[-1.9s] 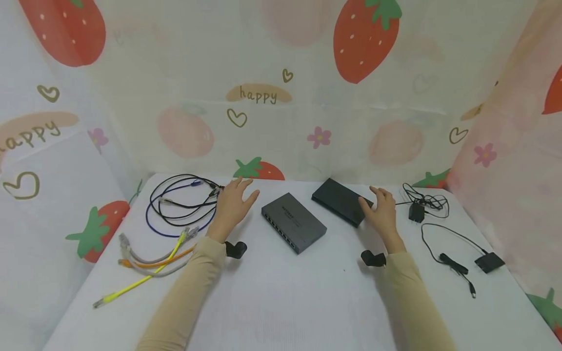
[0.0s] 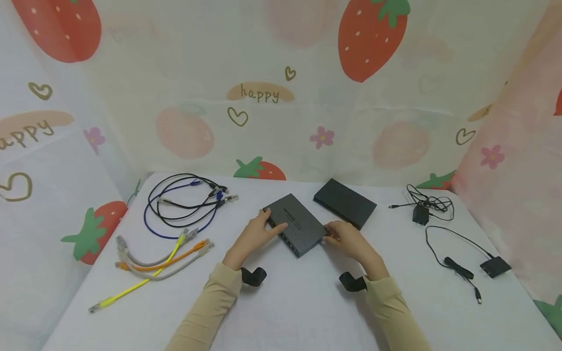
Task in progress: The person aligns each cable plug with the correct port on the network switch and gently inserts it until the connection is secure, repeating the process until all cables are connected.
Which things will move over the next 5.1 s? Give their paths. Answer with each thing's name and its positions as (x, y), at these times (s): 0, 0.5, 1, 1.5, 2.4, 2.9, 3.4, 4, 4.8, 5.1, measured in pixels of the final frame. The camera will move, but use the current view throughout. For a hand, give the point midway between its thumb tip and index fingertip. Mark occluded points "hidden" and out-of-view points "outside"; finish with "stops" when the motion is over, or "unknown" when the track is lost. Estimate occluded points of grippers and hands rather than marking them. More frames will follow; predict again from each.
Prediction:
gray network switch: (294, 224) (294, 226) (293, 229) stops
left hand: (275, 213) (278, 217) (283, 222) (282, 224) (283, 225) (280, 226) (279, 226) (285, 224) (287, 229) (290, 242)
right hand: (317, 230) (315, 236) (311, 241) (309, 245) (310, 246) (305, 251) (301, 254) (298, 256) (303, 233) (306, 210)

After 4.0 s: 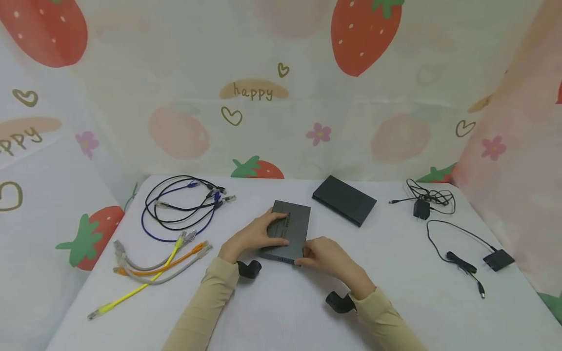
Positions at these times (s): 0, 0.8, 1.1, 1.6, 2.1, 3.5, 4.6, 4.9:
left hand: (284, 224) (286, 229) (289, 241) (288, 240) (284, 238) unknown
right hand: (297, 256) (302, 232) (305, 208) (301, 208) (301, 209) (355, 191) (382, 198) (383, 187)

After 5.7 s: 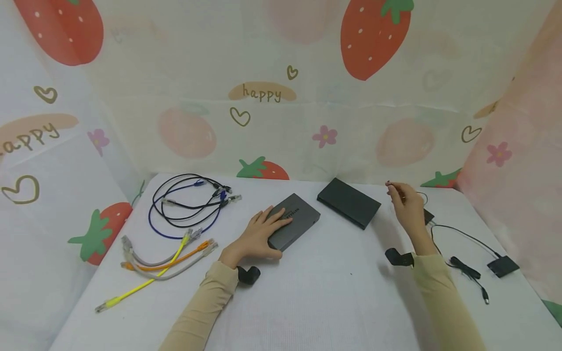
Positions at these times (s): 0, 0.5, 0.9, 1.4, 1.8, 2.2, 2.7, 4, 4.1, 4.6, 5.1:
right hand: (378, 185) (355, 198) (334, 208) (319, 223) (318, 224) (315, 224) stops

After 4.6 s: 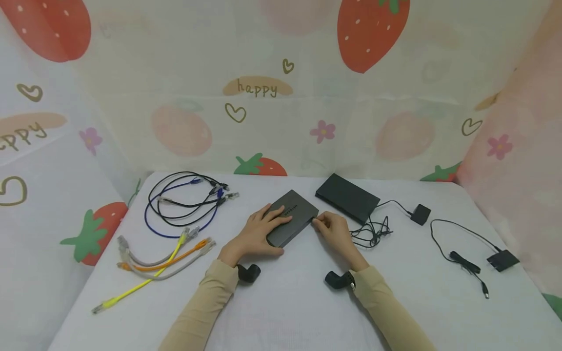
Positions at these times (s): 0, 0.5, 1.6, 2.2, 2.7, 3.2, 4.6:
left hand: (284, 229) (285, 230) (266, 216) (266, 217) (267, 220) (272, 227) (280, 217)
right hand: (309, 219) (309, 219) (288, 229) (286, 231) (285, 232) (293, 231) (302, 231)

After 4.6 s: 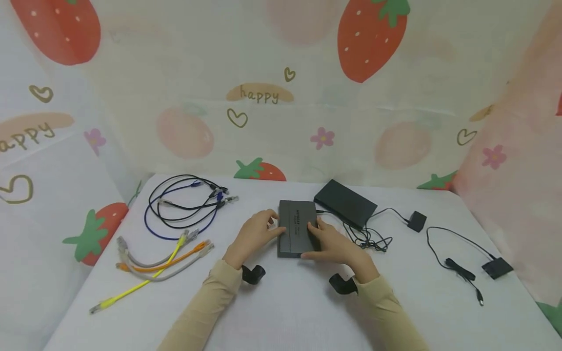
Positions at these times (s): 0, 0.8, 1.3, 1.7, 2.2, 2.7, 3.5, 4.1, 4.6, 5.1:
orange ethernet cable: (164, 265) (164, 265) (164, 265) (164, 265) (164, 265) (164, 265) (185, 257) (176, 247) (180, 245) (183, 246)
left hand: (279, 221) (285, 204) (278, 207) (275, 210) (272, 211) (238, 222) (187, 253) (181, 244) (185, 242) (194, 239)
right hand: (301, 235) (287, 233) (289, 234) (294, 234) (299, 231) unknown

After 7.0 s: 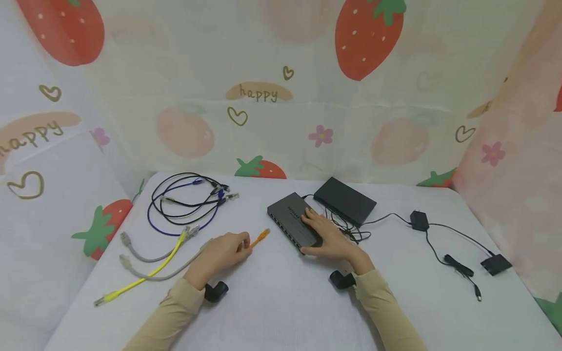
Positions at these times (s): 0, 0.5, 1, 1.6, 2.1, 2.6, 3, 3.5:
orange ethernet cable: (244, 248) (248, 246) (248, 245) (255, 265) (261, 272) stops
left hand: (249, 245) (261, 234) (267, 222) (285, 234) (291, 250) stops
right hand: (297, 228) (298, 215) unknown

